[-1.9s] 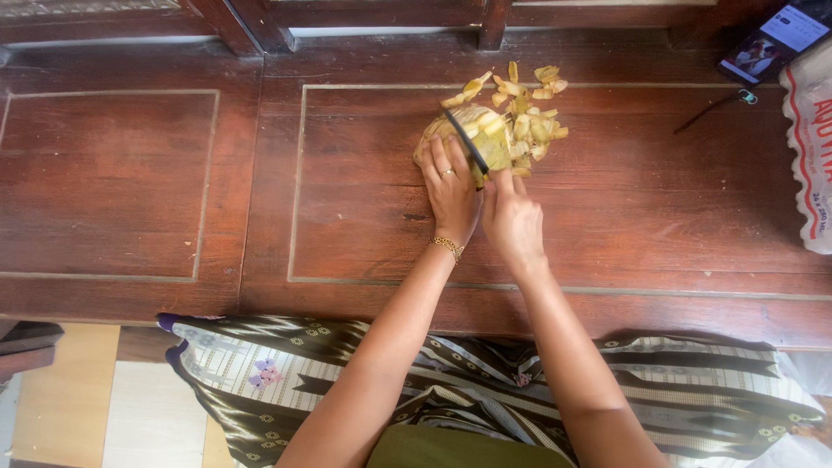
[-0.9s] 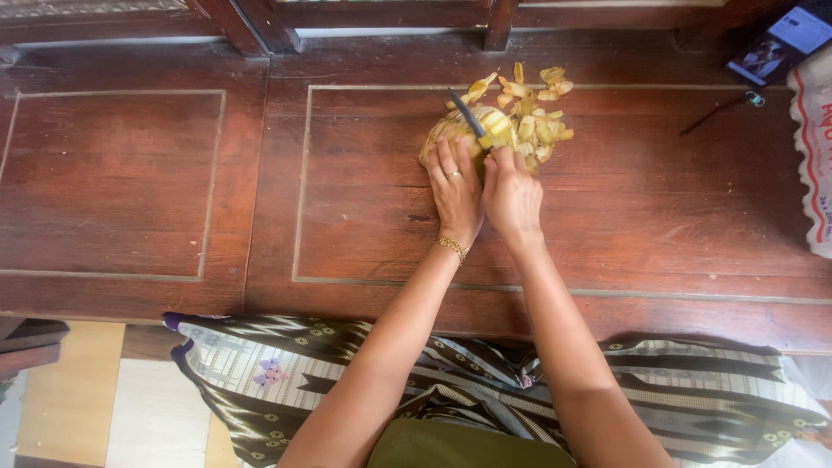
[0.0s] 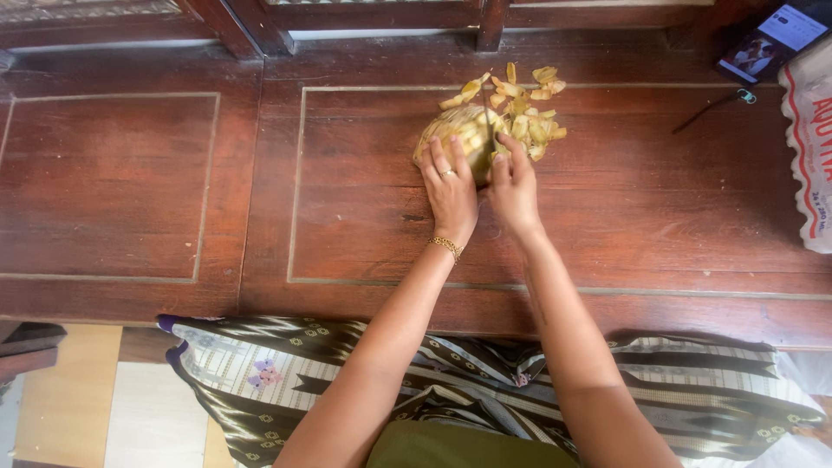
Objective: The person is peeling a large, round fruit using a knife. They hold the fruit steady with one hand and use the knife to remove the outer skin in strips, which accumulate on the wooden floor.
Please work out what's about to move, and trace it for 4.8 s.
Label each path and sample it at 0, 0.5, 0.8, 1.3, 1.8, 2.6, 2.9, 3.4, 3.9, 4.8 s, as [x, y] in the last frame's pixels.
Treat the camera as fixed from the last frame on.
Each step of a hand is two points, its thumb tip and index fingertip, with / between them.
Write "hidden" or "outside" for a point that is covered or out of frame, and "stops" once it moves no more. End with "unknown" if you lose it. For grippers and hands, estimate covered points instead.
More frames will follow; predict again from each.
dark-bladed knife with wooden handle: [491, 140] [481, 135] [487, 138] [498, 142] [508, 152] [509, 146] [500, 135] [504, 138] [507, 125] [518, 119]
left hand: [464, 166]/[448, 135] [461, 166]/[450, 133] [461, 167]/[451, 134] [460, 165]/[452, 130] [464, 164]/[453, 131] [479, 152]/[459, 123] [477, 154]/[470, 113] [504, 170]/[472, 117] [500, 173]/[474, 119] [506, 173]/[467, 128]
right hand: [497, 157]/[498, 136] [499, 163]/[494, 134] [499, 160]/[498, 144] [507, 159]/[511, 164] [516, 170]/[523, 169] [519, 160]/[523, 159] [511, 146]/[512, 153] [513, 143]/[511, 146] [511, 126]/[511, 126] [530, 124]/[515, 135]

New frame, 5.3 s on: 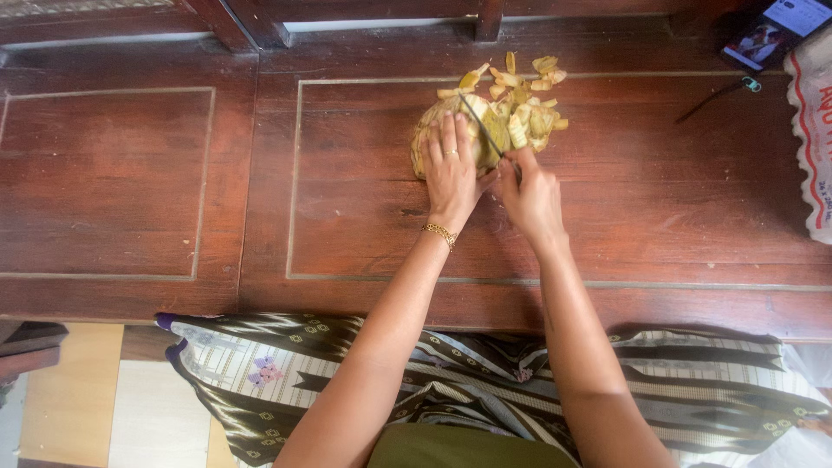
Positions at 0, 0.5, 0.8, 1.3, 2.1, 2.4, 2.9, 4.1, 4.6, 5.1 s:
dark-bladed knife with wooden handle: [495, 147] [480, 132] [497, 151] [497, 116] [510, 120] [492, 157] [497, 154] [510, 133] [496, 156] [503, 160]
left hand: [501, 171]/[454, 119] [469, 147]/[459, 113] [478, 159]/[460, 117] [494, 178]/[459, 121] [501, 175]/[461, 115] [473, 155]/[460, 116] [472, 152]/[462, 112] [498, 183]/[460, 118] [467, 156]/[462, 114] [501, 190]/[462, 118]
right hand: [511, 165]/[509, 164] [490, 145]/[495, 145] [505, 174]/[511, 170] [503, 127]/[497, 132] [516, 130]/[515, 129] [498, 171]/[503, 167] [501, 170]/[507, 166] [515, 139]/[518, 137] [500, 169]/[504, 168] [507, 174]/[513, 171]

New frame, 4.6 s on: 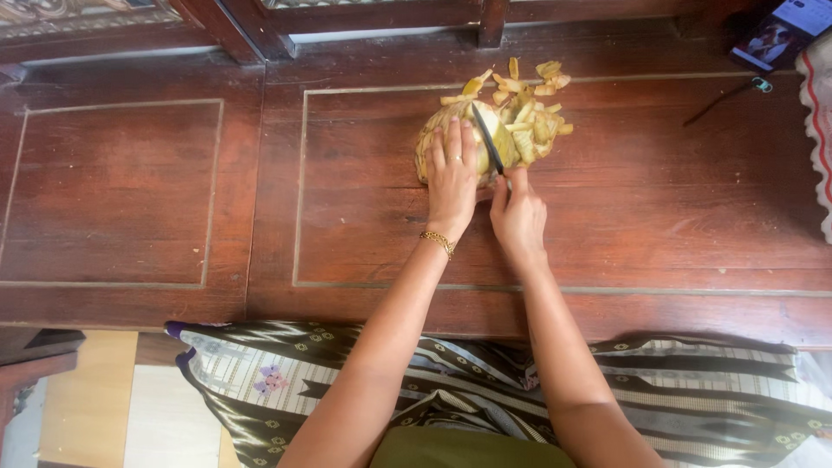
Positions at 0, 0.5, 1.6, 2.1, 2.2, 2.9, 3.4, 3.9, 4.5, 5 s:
dark-bladed knife with wooden handle: [498, 164] [505, 168] [508, 157] [494, 151] [496, 145] [501, 137] [493, 143] [496, 154] [507, 164] [496, 153]
left hand: [470, 163]/[464, 122] [503, 197]/[463, 127] [497, 169]/[467, 124] [484, 160]/[469, 121] [484, 159]/[469, 122] [489, 157]/[475, 120] [476, 165]/[467, 125] [479, 150]/[470, 123] [487, 144]/[471, 118] [487, 147]/[474, 117]
right hand: [501, 177]/[506, 176] [510, 182]/[516, 179] [515, 166]/[518, 166] [497, 166]/[503, 164] [497, 157]/[504, 157] [507, 145]/[511, 147] [498, 157]/[496, 159] [496, 168]/[503, 168] [513, 175]/[513, 181] [497, 166]/[503, 167]

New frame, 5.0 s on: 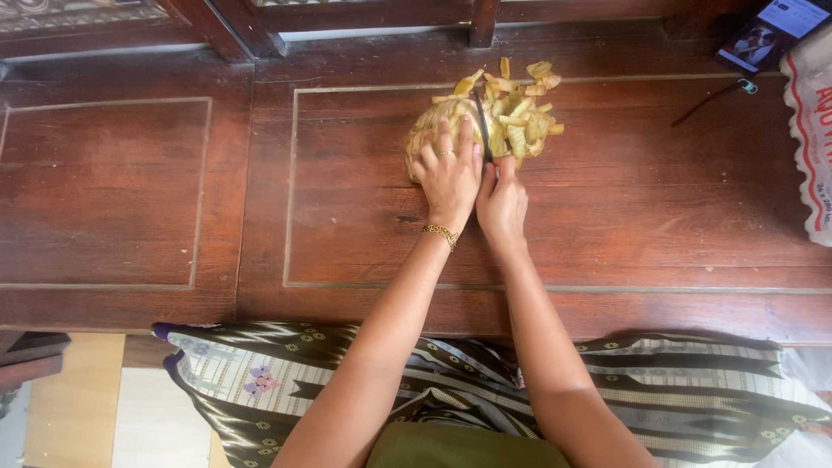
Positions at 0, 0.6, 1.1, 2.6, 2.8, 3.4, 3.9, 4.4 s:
dark-bladed knife with wooden handle: [487, 152] [494, 165] [505, 143] [495, 148] [502, 162] [505, 136] [499, 172] [498, 151]
right hand: [489, 166]/[495, 166] [494, 182]/[499, 180] [513, 151]/[513, 152] [501, 164]/[505, 161] [503, 179]/[510, 179] [512, 141]/[505, 150] [499, 184]/[505, 182] [501, 160]/[504, 159]

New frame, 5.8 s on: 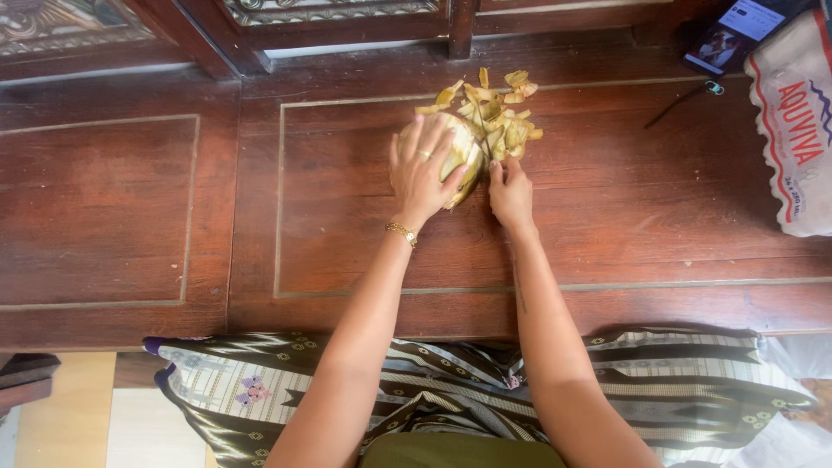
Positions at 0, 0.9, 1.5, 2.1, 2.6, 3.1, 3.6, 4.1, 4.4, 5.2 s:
dark-bladed knife with wooden handle: [490, 156] [471, 183] [472, 180] [476, 174] [476, 165] [482, 171] [483, 156] [479, 162] [477, 149] [477, 150]
left hand: [465, 165]/[452, 132] [454, 150]/[442, 129] [455, 150]/[443, 128] [456, 152]/[443, 129] [455, 148]/[444, 126] [466, 150]/[444, 127] stops
right hand: [495, 158]/[497, 163] [478, 201]/[478, 189] [481, 199]/[480, 184] [483, 186]/[482, 179] [482, 170]/[481, 160] [494, 190]/[492, 180] [486, 157]/[478, 159] [486, 177]/[485, 169] [484, 155]/[485, 152] [483, 151]/[486, 147]

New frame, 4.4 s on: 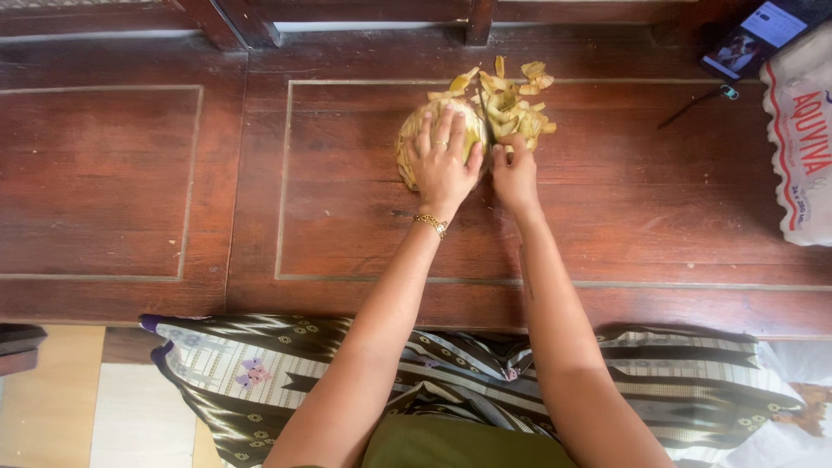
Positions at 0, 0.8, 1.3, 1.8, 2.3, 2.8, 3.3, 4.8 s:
dark-bladed knife with wooden handle: [491, 140] [492, 141] [499, 157] [497, 155] [497, 152] [497, 157] [490, 172] [493, 171]
right hand: [499, 147]/[499, 143] [498, 143]/[501, 139] [506, 170]/[506, 164] [503, 171]/[505, 162] [499, 164]/[504, 151] [505, 175]/[506, 169] [491, 188]/[495, 186] [495, 189]/[499, 181]

